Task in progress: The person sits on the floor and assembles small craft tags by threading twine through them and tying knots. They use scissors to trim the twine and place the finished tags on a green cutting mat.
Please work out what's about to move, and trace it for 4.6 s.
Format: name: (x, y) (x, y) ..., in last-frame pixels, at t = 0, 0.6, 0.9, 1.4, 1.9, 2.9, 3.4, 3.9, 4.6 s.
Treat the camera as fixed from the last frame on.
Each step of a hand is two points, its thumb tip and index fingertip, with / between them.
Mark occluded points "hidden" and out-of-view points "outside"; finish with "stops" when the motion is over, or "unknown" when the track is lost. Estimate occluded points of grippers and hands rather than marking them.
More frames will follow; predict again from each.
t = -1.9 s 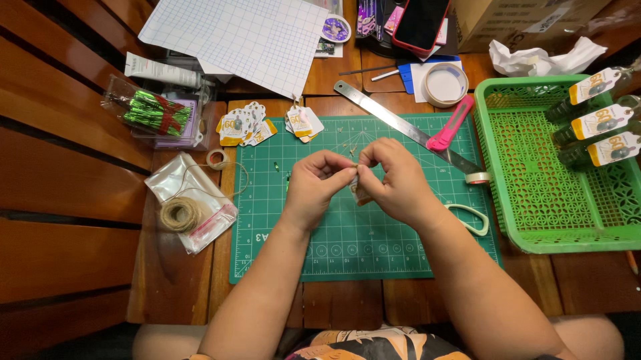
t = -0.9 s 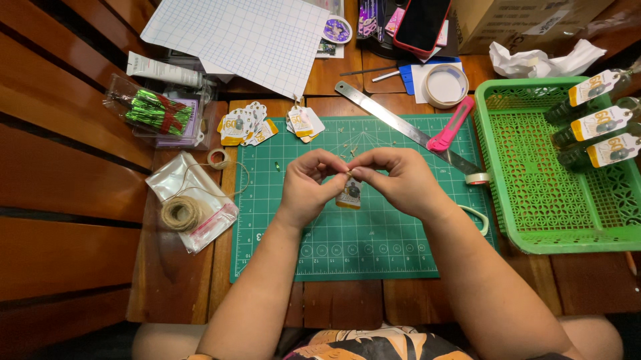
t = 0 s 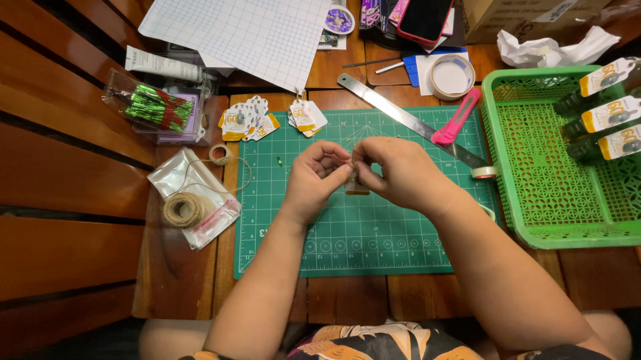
white and yellow paper tag: (357, 183) (361, 197) (355, 201) (357, 193) (351, 199) (345, 205) (345, 203) (344, 198) (351, 193)
left hand: (351, 169)/(351, 157) (365, 170)/(360, 165) (366, 175)/(360, 172) (373, 172)/(368, 168) (368, 174)/(366, 171) (359, 177)/(356, 179) (359, 175)/(355, 177) (362, 170)/(357, 174) (370, 180)/(364, 168)
right hand: (357, 164)/(364, 166) (366, 153)/(375, 155) (369, 153)/(378, 156) (367, 159)/(374, 158) (366, 166)/(360, 160) (369, 164)/(365, 166) (368, 168)/(363, 164) (367, 160)/(364, 160) (373, 173)/(365, 158)

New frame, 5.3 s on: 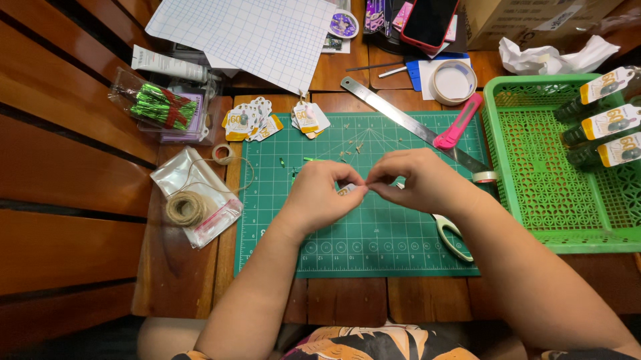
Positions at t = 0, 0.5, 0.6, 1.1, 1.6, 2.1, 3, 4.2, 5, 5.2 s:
white and yellow paper tag: (347, 190) (345, 197) (345, 196) (341, 217) (353, 201) (353, 194) (365, 186) hidden hidden hidden
left hand: (360, 189)/(365, 185) (363, 197)/(355, 200) (363, 198)/(354, 202) (361, 198)/(364, 196) (364, 183)/(364, 176) (364, 169)/(363, 165) (373, 180)/(369, 161) (360, 194)/(356, 196) (375, 183)/(374, 180) (374, 184)/(371, 182)
right hand: (372, 185)/(366, 183) (375, 196)/(379, 195) (375, 195)/(379, 195) (370, 195)/(360, 175) (368, 185)/(367, 160) (366, 170)/(367, 162) (368, 173)/(368, 174) (369, 187)/(368, 194) (382, 182)/(382, 186) (380, 182)/(382, 186)

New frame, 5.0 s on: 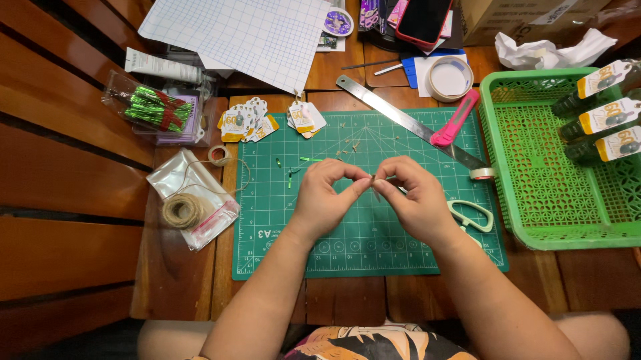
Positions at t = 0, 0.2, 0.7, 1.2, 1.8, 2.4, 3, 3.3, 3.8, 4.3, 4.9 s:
white and yellow paper tag: hidden hidden hidden hidden hidden (364, 198) (360, 196) (360, 186) (341, 191) (336, 189) (327, 181)
scissors with pale green handles: (461, 216) (461, 216) (461, 216) (461, 216) (461, 216) (461, 216) (461, 216) (461, 216) (426, 206) (424, 214) (395, 182)
left hand: (370, 182)/(369, 179) (368, 183)/(366, 181) (360, 185)/(361, 186) (365, 189)/(366, 188) (365, 184)/(365, 185) (379, 192)/(371, 180) (369, 182)/(361, 176) (362, 177)/(355, 162) (348, 160)/(349, 158) (342, 157)/(343, 155) (346, 154)/(344, 153)
right hand: (377, 181)/(377, 184) (375, 180)/(377, 184) (369, 186)/(370, 192) (375, 191)/(375, 199) (374, 187)/(374, 172) (376, 176)/(373, 172) (369, 160)/(366, 160) (356, 163)/(352, 161) (437, 218)/(431, 191) (437, 230)/(432, 200) (385, 198)/(386, 172)

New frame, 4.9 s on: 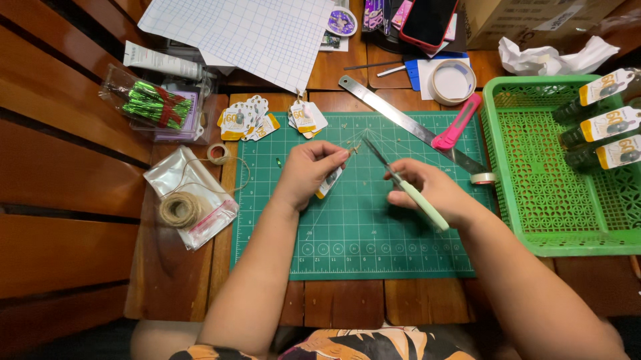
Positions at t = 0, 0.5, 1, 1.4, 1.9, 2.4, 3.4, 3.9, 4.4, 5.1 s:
white and yellow paper tag: (330, 181) (327, 180) (327, 179) (326, 178) (333, 180) (288, 138) (306, 113) stops
scissors with pale green handles: (403, 184) (389, 180) (389, 179) (390, 181) (398, 181) (399, 194) (395, 189) (407, 201) (417, 216) (422, 210)
left hand: (349, 154)/(347, 153) (349, 156)/(350, 151) (348, 156)/(350, 152) (347, 158)/(348, 154) (346, 155)/(345, 152) (295, 112)/(289, 108) (363, 159)/(363, 148) (342, 151)/(335, 139) (289, 172)/(294, 162) (285, 173)/(289, 163)
right hand: (388, 199)/(388, 173) (372, 193)/(368, 178) (370, 192)/(366, 180) (372, 198)/(370, 185) (376, 206)/(388, 171) (389, 212)/(404, 181) (392, 203)/(398, 173) (408, 218)/(410, 186) (420, 236)/(420, 202) (422, 232)/(428, 196)

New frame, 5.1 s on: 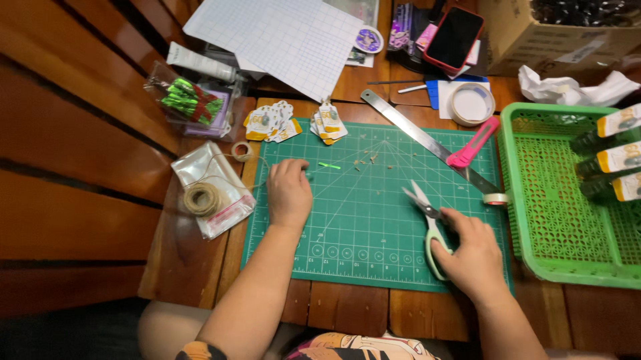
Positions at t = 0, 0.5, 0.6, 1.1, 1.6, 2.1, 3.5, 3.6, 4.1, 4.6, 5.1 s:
white and yellow paper tag: hidden hidden hidden hidden hidden hidden hidden hidden (289, 120) (377, 173) (380, 180)
scissors with pale green handles: (434, 222) (436, 220) (438, 216) (439, 208) (458, 217) stops
strand of jute twine: (259, 183) (259, 183) (259, 183) (200, 163) (353, 179) (288, 202) (309, 209) (309, 209) (313, 205) (291, 195) (295, 195)
left hand: (304, 175)/(308, 167) (241, 151)/(238, 150) (218, 149)/(216, 142) (204, 154)/(211, 142) (330, 197)/(350, 185) (335, 211)/(359, 204) (260, 125)/(257, 116) (261, 125)/(257, 118) (288, 120)/(289, 111) (377, 178)/(372, 175) (379, 176)/(379, 176)
right hand: (432, 245)/(440, 211) (438, 238)/(452, 210) (441, 234)/(456, 208) (442, 227)/(457, 206) (377, 196)/(374, 178) (381, 185)/(374, 177) (374, 203)/(374, 197) (372, 204)/(373, 197) (374, 192)/(378, 190) (384, 173)/(389, 174) (386, 173)/(389, 174)

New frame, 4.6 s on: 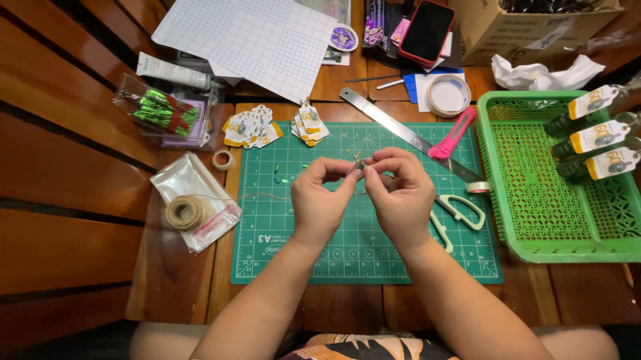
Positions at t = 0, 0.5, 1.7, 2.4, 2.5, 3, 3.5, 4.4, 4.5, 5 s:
white and yellow paper tag: (360, 168) (363, 175) (364, 182) (358, 206) (354, 207) (346, 223) (343, 230) (360, 232) (362, 232) (366, 233)
strand of jute twine: (275, 197) (279, 197) (280, 194) (286, 202) (284, 202) (275, 192) (271, 182) (277, 186) (277, 187) (279, 192)
left hand: (359, 173)/(354, 171) (361, 171)/(361, 171) (365, 170)/(368, 167) (347, 202)/(340, 220) (346, 221)/(341, 234) (343, 194)/(341, 193) (346, 184)/(340, 183) (346, 188)/(336, 189) (346, 189)/(338, 190) (348, 192)/(340, 193)
right hand: (366, 168)/(371, 168) (368, 168)/(371, 168) (370, 176)/(373, 169) (361, 190)/(361, 186) (360, 188)/(360, 187) (348, 205)/(349, 201) (344, 215)/(344, 207) (339, 208)/(340, 204) (341, 207)/(342, 206) (342, 211)/(344, 212)

